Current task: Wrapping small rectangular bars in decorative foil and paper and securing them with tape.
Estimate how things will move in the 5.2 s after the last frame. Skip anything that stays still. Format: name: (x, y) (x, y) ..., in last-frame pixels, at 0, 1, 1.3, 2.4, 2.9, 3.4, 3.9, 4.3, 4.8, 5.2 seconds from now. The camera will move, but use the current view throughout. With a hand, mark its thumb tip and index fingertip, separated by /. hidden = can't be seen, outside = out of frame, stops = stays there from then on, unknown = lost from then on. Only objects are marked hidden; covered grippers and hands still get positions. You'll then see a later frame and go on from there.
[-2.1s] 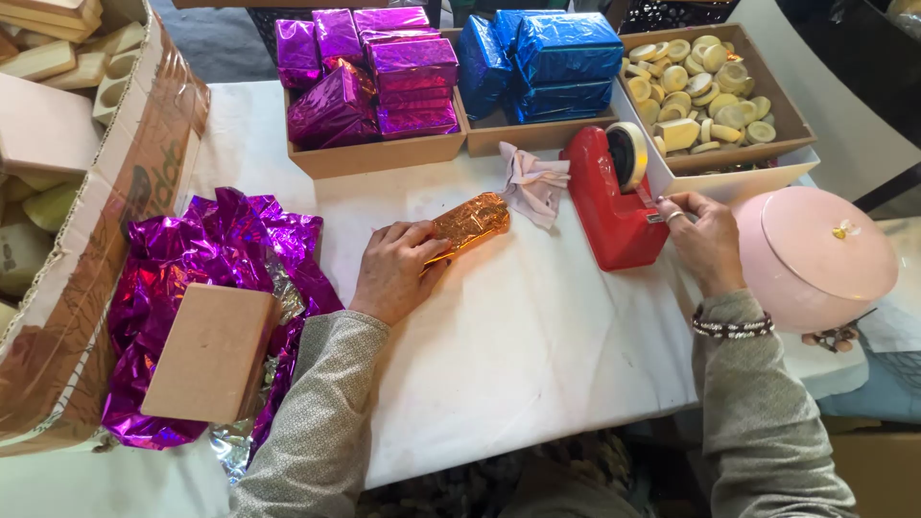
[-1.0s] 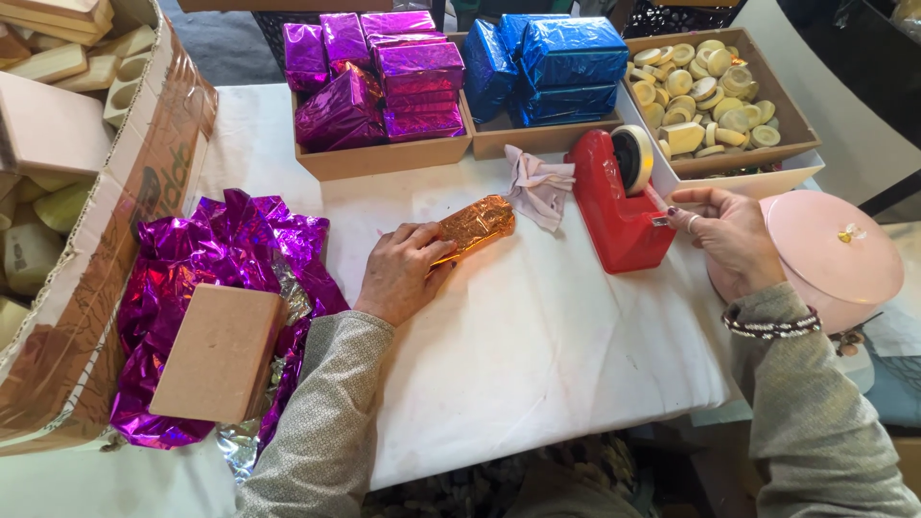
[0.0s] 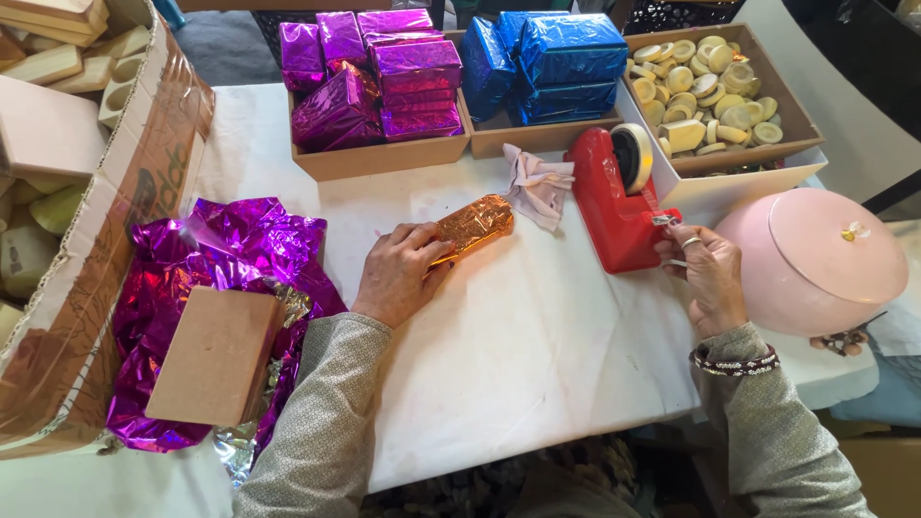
bar wrapped in orange foil: (465, 230) (464, 229) (465, 230) (466, 230) (455, 233) (462, 236) (470, 231) (463, 203) (496, 230) (487, 249)
left hand: (445, 269)/(445, 248) (448, 266)/(447, 248) (451, 265)/(450, 248) (451, 272)/(448, 245) (485, 278)/(483, 244) (490, 286)/(498, 257) (464, 262)/(428, 207) (463, 245)/(423, 211) (485, 264)/(455, 220) (472, 258)/(449, 229)
right hand: (680, 224)/(667, 235) (649, 247)/(645, 251) (508, 245)/(506, 254) (495, 248)/(504, 257) (459, 326)/(464, 258) (462, 348)/(460, 278) (541, 215)/(533, 199) (516, 226)/(523, 201) (504, 248)/(518, 213) (494, 262)/(510, 222)

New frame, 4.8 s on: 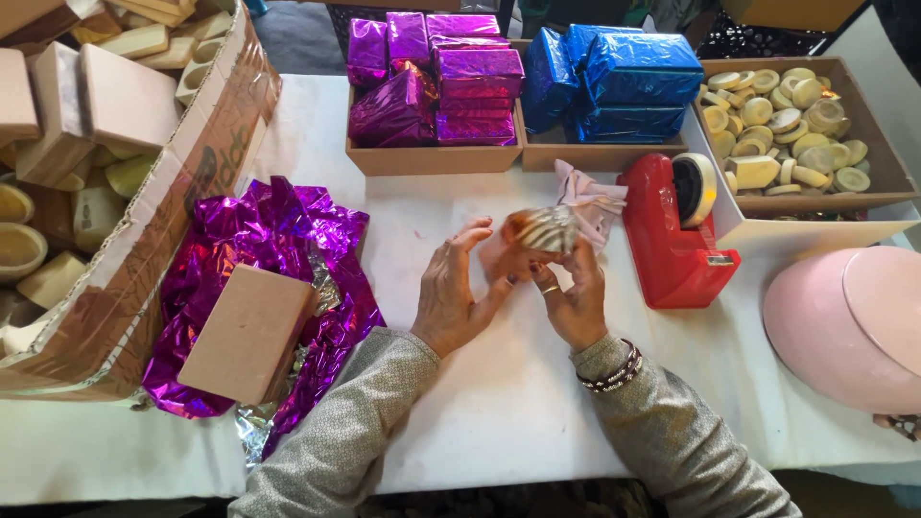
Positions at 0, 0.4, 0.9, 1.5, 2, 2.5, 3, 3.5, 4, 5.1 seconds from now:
bar wrapped in orange foil: (527, 245) (514, 263) (507, 273) (507, 269) (521, 256) (516, 264) (521, 263) (530, 280) (534, 285) (528, 272)
left hand: (509, 279)/(483, 230) (497, 271)/(478, 238) (488, 276)/(491, 247) (483, 256)/(482, 245) (491, 277)/(488, 250) (504, 279)/(502, 254) (507, 283)/(500, 252) (532, 308)/(513, 255) (554, 280)/(543, 277) (494, 247)/(513, 238)
right hand: (532, 264)/(551, 230) (520, 277)/(542, 238) (514, 290)/(537, 247) (524, 283)/(526, 247) (526, 276)/(552, 248) (525, 282)/(534, 253) (556, 276)/(564, 239) (516, 299)/(532, 243) (518, 297)/(525, 255) (521, 294)/(535, 249)

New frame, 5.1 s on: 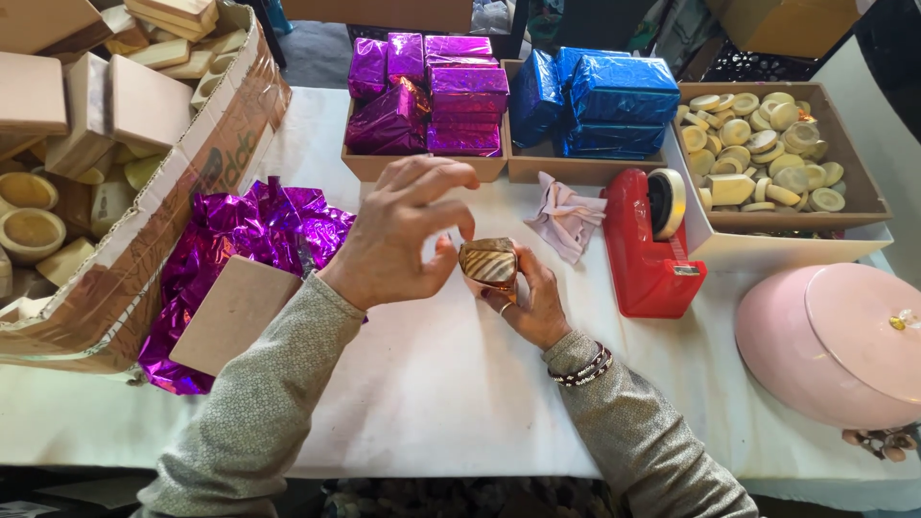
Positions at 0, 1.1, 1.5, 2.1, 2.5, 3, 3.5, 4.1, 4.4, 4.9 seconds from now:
bar wrapped in orange foil: (492, 270) (478, 265) (472, 270) (474, 273) (472, 278) (471, 280) (465, 277) (466, 270) stops
left hand: (442, 239)/(457, 230) (472, 283)/(460, 253) (477, 286)/(466, 261) (472, 285)/(458, 229) (474, 285)/(481, 254) (465, 280)/(463, 270) (468, 276)/(460, 263) (457, 268)/(462, 251) (460, 262)/(461, 248) (460, 264)/(466, 241)
right hand: (485, 292)/(498, 249) (489, 283)/(504, 253) (481, 289)/(488, 261) (494, 281)/(496, 239) (491, 283)/(490, 264) (480, 281)/(483, 263) (475, 279)/(480, 263) (484, 264)/(478, 249) (489, 267)/(478, 245) (483, 273)/(478, 243)

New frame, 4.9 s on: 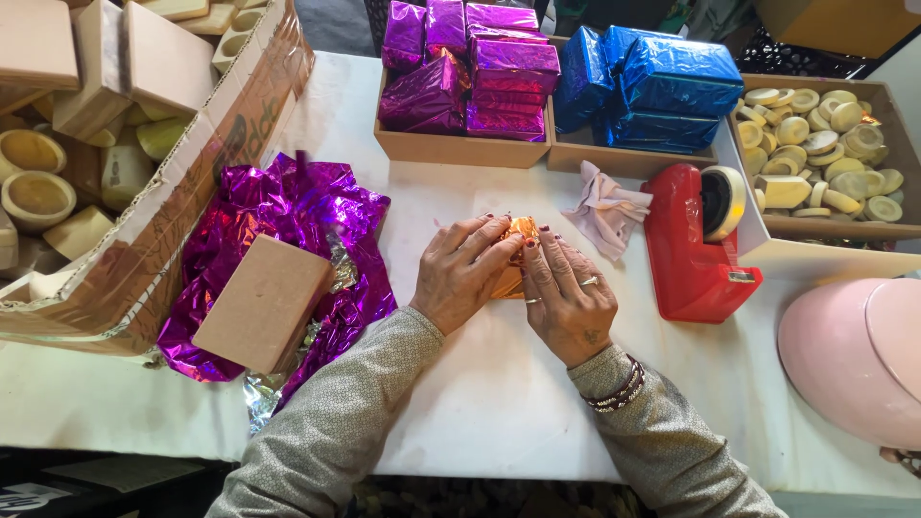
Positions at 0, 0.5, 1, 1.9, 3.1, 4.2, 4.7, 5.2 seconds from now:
right hand: (531, 269)/(532, 238) (539, 268)/(540, 248) (596, 243)/(596, 230) (731, 254)/(722, 253) (750, 273)/(752, 272) (740, 280)/(730, 286) (734, 279)/(731, 289) (733, 296)/(734, 308)

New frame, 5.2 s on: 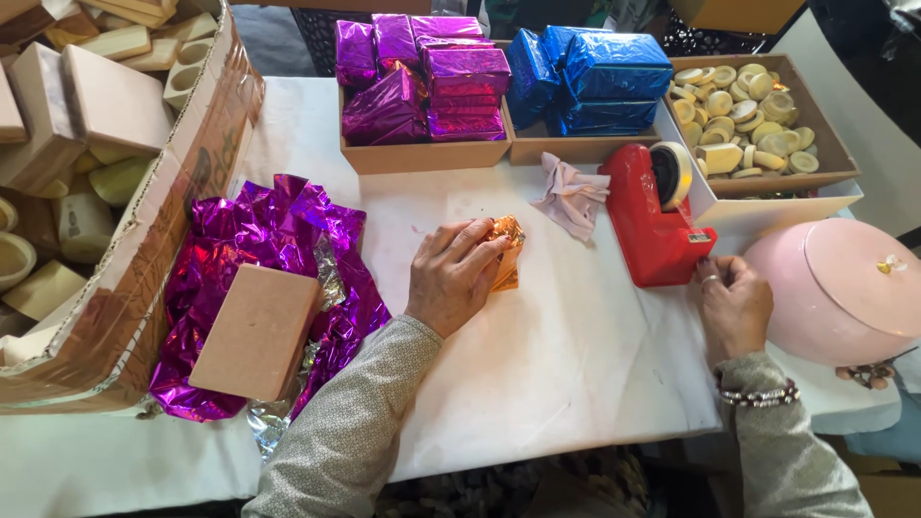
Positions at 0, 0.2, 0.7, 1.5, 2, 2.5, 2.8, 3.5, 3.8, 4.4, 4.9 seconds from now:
bar wrapped in orange foil: (504, 253) (504, 253) (506, 249) (505, 246) (503, 250) (479, 230) (470, 218) (526, 242) (508, 249) (510, 247) (527, 238)
left hand: (495, 259)/(501, 243) (494, 258)/(502, 244) (496, 258)/(500, 238) (488, 258)/(501, 231) (498, 262)/(475, 204) (463, 228)/(443, 207) (453, 221)/(427, 210) (510, 266)/(493, 221) (517, 270)/(492, 230) (513, 263)/(499, 250) (481, 250)/(496, 221)
right hand: (703, 262)/(706, 273) (673, 265)/(665, 270) (515, 252)/(510, 260) (514, 252)/(513, 270) (551, 236)/(540, 252) (558, 231)/(533, 238) (503, 255)/(497, 237) (539, 236)/(557, 191) (516, 269)/(540, 211) (526, 264)/(522, 233) (537, 256)/(528, 226)

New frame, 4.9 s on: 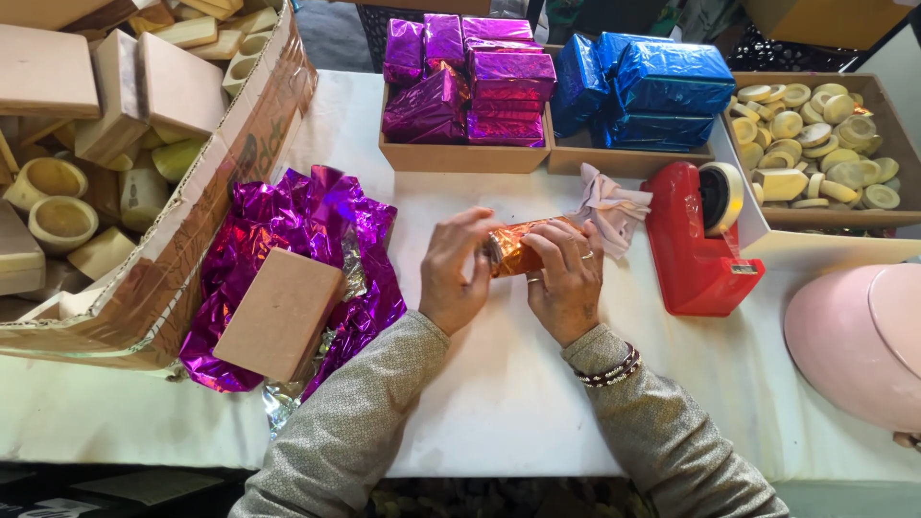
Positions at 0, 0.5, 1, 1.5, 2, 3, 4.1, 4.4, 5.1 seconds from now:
bar wrapped in orange foil: (528, 246) (519, 252) (518, 246) (518, 256) (514, 261) (511, 265) stops
left hand: (479, 254)/(495, 226) (469, 246)/(463, 208) (474, 246)/(461, 215) (507, 266)/(492, 226) (507, 262)/(489, 244) (503, 272)/(494, 247) (496, 259)/(499, 249) (503, 260)/(502, 248) (500, 265)/(498, 258)
right hand: (541, 265)/(530, 234) (534, 268)/(532, 235) (520, 265)/(545, 229) (514, 282)/(528, 232) (525, 269)/(545, 244) (529, 271)/(533, 251) (517, 262)/(514, 242) (529, 256)/(523, 241) (526, 260)/(522, 248)

